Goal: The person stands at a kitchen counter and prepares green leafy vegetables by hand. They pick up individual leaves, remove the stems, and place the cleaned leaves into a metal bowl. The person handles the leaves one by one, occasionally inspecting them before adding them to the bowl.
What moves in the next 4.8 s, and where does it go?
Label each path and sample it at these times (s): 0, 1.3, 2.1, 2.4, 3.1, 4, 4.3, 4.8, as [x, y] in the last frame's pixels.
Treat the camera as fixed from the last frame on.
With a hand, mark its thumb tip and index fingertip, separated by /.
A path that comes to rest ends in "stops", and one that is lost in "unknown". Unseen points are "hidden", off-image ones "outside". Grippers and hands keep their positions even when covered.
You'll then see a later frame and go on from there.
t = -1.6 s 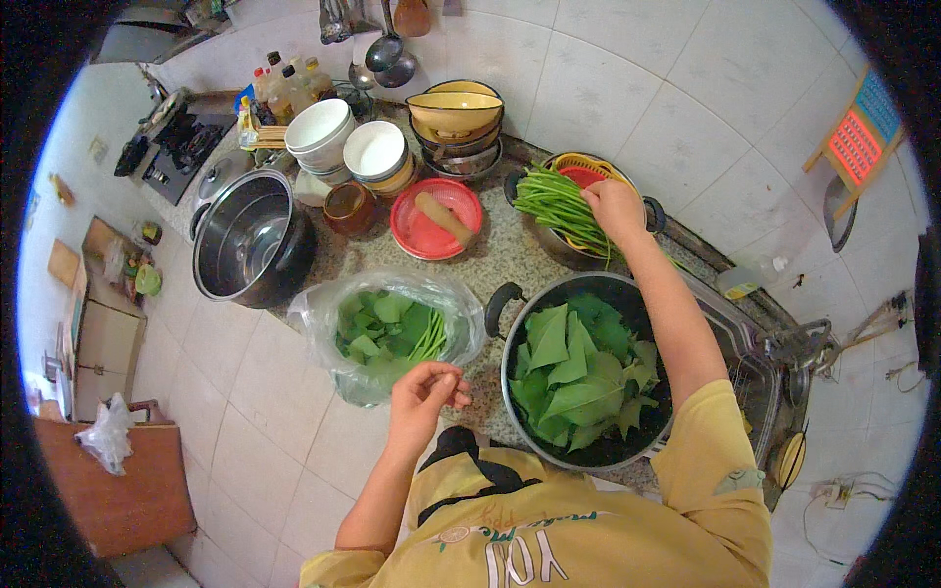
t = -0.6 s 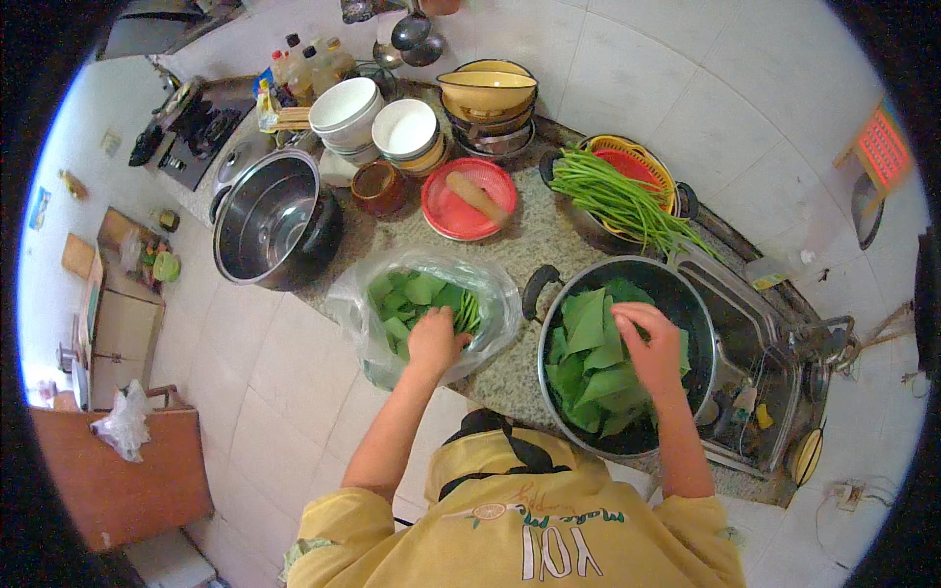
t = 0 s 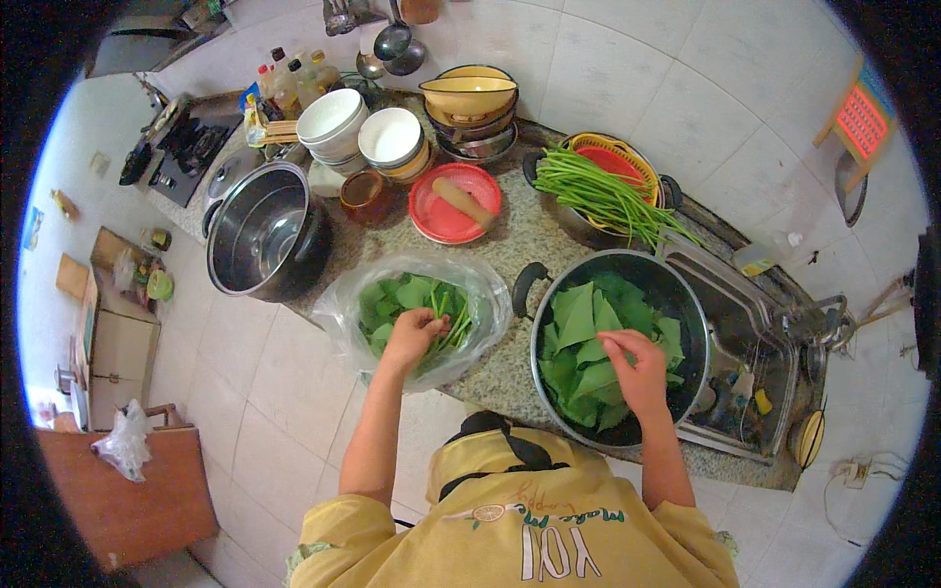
pair of long green stems: [448, 326] [620, 334] [653, 357] [664, 371] [660, 379] [649, 374] [648, 354] [656, 356]
left hand: [444, 320]/[445, 324] [591, 345]/[605, 318] [616, 397]/[628, 397] [616, 401]/[631, 412] [599, 400]/[607, 416] [636, 366]/[661, 378] [640, 365]/[646, 357] [639, 359]/[651, 340]
right hand: [608, 345]/[605, 337] [600, 356]/[596, 342] [664, 338]/[664, 335] [694, 335]/[691, 337] [710, 345]/[710, 310] [709, 325]/[719, 313] [662, 346]/[678, 328] [682, 363]/[691, 339]

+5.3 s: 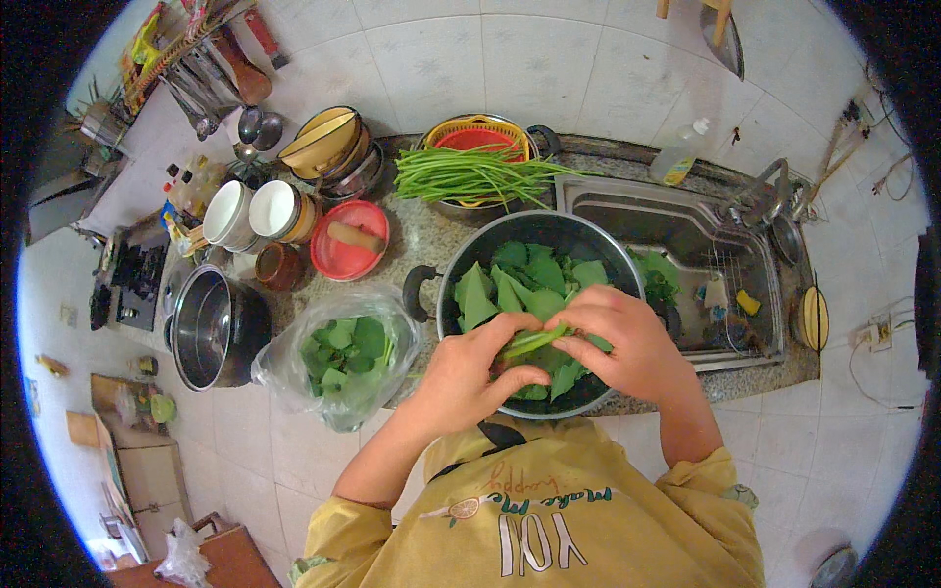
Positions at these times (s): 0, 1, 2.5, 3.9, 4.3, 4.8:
pair of long green stems: [523, 345] [505, 352] [505, 332] [555, 331] stops
left hand: [530, 358]/[530, 334] [530, 357]/[536, 358] [530, 340]/[542, 344] [558, 341]/[556, 320] [551, 332]/[547, 318] [546, 331]/[545, 317]
right hand: [565, 348]/[560, 328] [558, 345]/[547, 348] [607, 328]/[605, 313] [587, 342]/[590, 329] [571, 349]/[579, 331] [576, 352]/[582, 327]

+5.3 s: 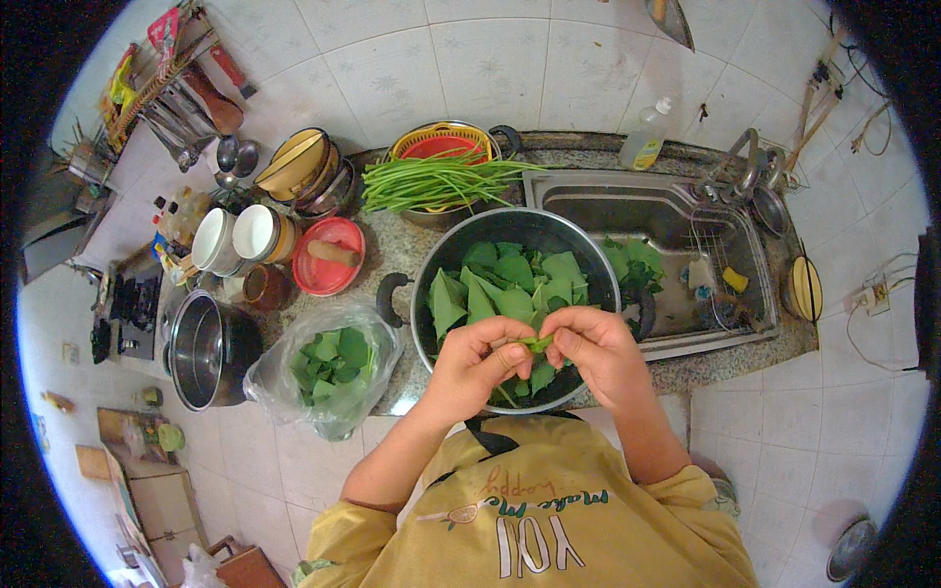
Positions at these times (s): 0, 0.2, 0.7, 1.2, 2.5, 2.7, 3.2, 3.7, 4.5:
pair of long green stems: [526, 350] [527, 351] [515, 361] [500, 340] [439, 165] hidden hidden hidden hidden
left hand: [526, 347]/[534, 338] [523, 346]/[535, 343] [525, 330]/[538, 338] [476, 289]/[494, 253] [361, 377]/[361, 371] [362, 380]/[363, 375] [362, 389]/[362, 379] [359, 394]/[350, 392] [347, 353]/[337, 342]
right hand: [553, 336]/[541, 335] [554, 336]/[540, 336] [576, 297]/[559, 299] [639, 291]/[631, 276] [436, 163]/[429, 155] [433, 168]/[427, 157] [409, 189]/[398, 173] [467, 322]/[454, 309] [462, 353]/[454, 339]

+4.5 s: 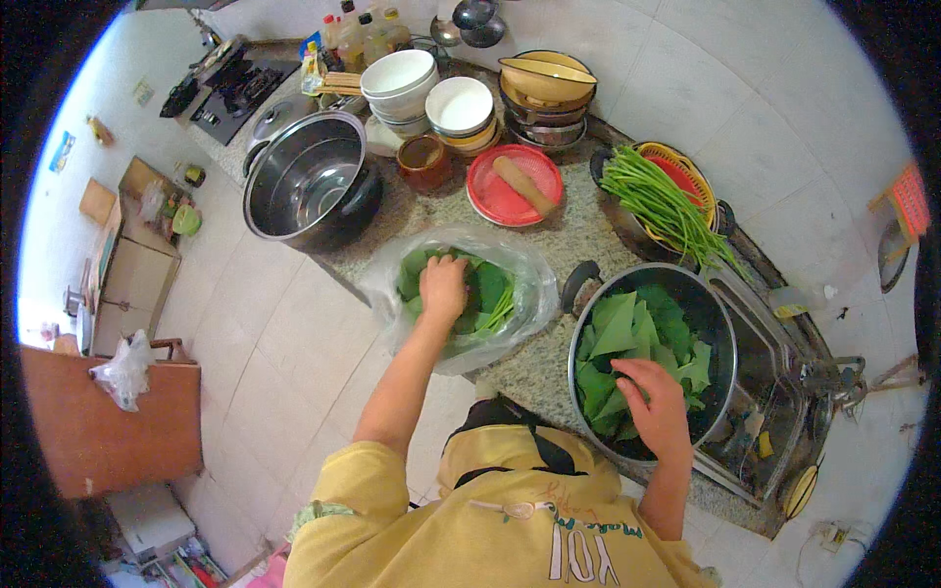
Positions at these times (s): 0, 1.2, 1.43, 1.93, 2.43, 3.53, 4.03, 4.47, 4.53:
green leaf with a brown spot: [459, 287] [634, 380] [634, 350] [674, 412] [685, 434] [693, 447] [680, 413] [622, 413] [602, 415]
left hand: [463, 282]/[461, 266] [631, 359]/[637, 329] [642, 370]/[654, 349] [683, 428]/[692, 421] [691, 429]/[702, 420] [689, 449]/[702, 433] [671, 416]/[678, 399] [595, 417]/[608, 398] [564, 420]/[579, 402]
right hand: [623, 384]/[621, 366] [692, 371]/[694, 349] [680, 427]/[705, 392] [713, 427]/[727, 403] [728, 437]/[736, 434] [728, 452]/[737, 442] [724, 424]/[736, 400] [679, 412]/[688, 385] [658, 415]/[666, 386]

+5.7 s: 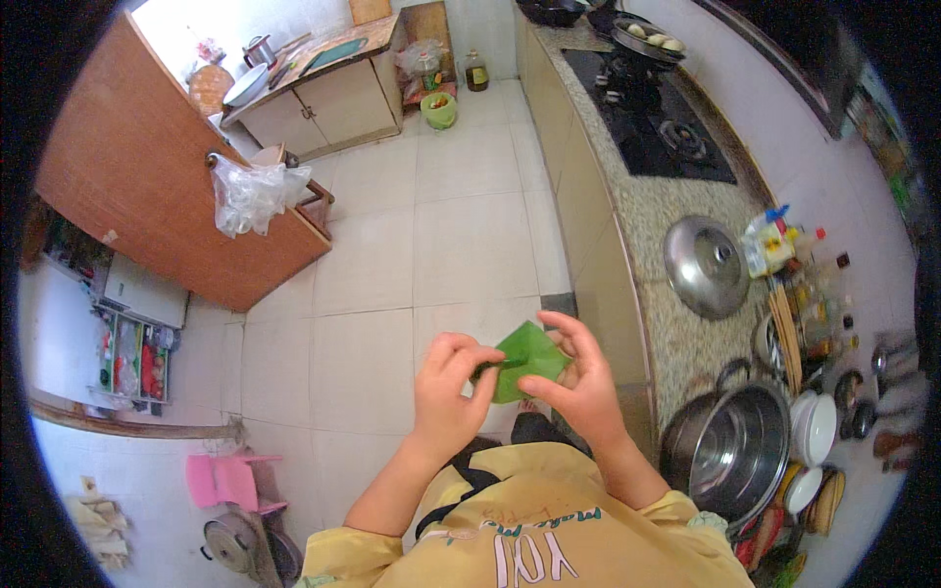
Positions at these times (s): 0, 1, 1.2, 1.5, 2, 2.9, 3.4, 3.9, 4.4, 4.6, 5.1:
green leaf with a brown spot: [526, 360] [460, 83] [457, 61] [431, 61] [441, 124] [484, 132] [456, 272] [444, 478] outside outside outside
light green plastic scrap bin: [440, 110] [440, 110] [440, 110] [440, 110] [438, 121] [490, 119] [457, 262] [435, 505] outside outside outside
left hand: [490, 366]/[492, 354] [450, 66]/[452, 61] [450, 46]/[451, 39] [431, 57]/[428, 53] [425, 131]/[421, 131] [470, 112]/[473, 113] [475, 230]/[485, 240] [480, 465]/[489, 464] [539, 566]/[540, 563] [549, 583]/[547, 579] [548, 585]/[547, 581]
right hand: [526, 377]/[543, 318] [458, 62]/[461, 57] [459, 45]/[461, 44] [495, 57]/[498, 57] [472, 88]/[472, 91] [409, 149]/[411, 154] [409, 285]/[404, 296] [387, 482]/[381, 481] outside outside outside

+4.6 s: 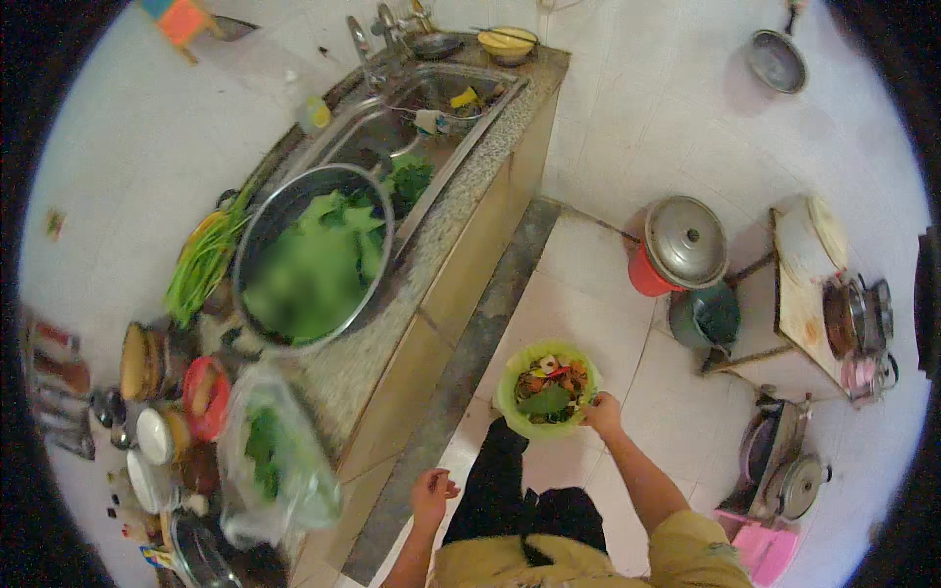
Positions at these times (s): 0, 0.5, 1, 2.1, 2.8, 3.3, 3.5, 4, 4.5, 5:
green leaf with a brown spot: [545, 400] [521, 333] [522, 325] hidden hidden hidden hidden hidden hidden hidden
light green plastic scrap bin: [548, 388] [517, 314] [505, 300] stops
large pointed green leaf: [324, 265] [324, 265] [324, 265] [324, 265] [324, 265] [330, 248] [315, 245] [287, 252] [283, 208] [303, 178]
left hand: [443, 479]/[445, 478] [465, 426]/[465, 428] [490, 398]/[494, 397] [286, 345]/[283, 337] [310, 320]/[305, 321] [318, 286]/[300, 278] [282, 278]/[268, 267] [226, 278]/[223, 268] [269, 232]/[263, 229] [258, 225]/[257, 222]
right hand: [582, 408]/[586, 406] [546, 333]/[550, 330] [571, 334]/[574, 328] [408, 192]/[401, 190] [379, 187]/[373, 187] [315, 225]/[314, 219] [301, 196]/[303, 196] [280, 186]/[280, 183] [304, 164]/[299, 147] [327, 151]/[334, 131]

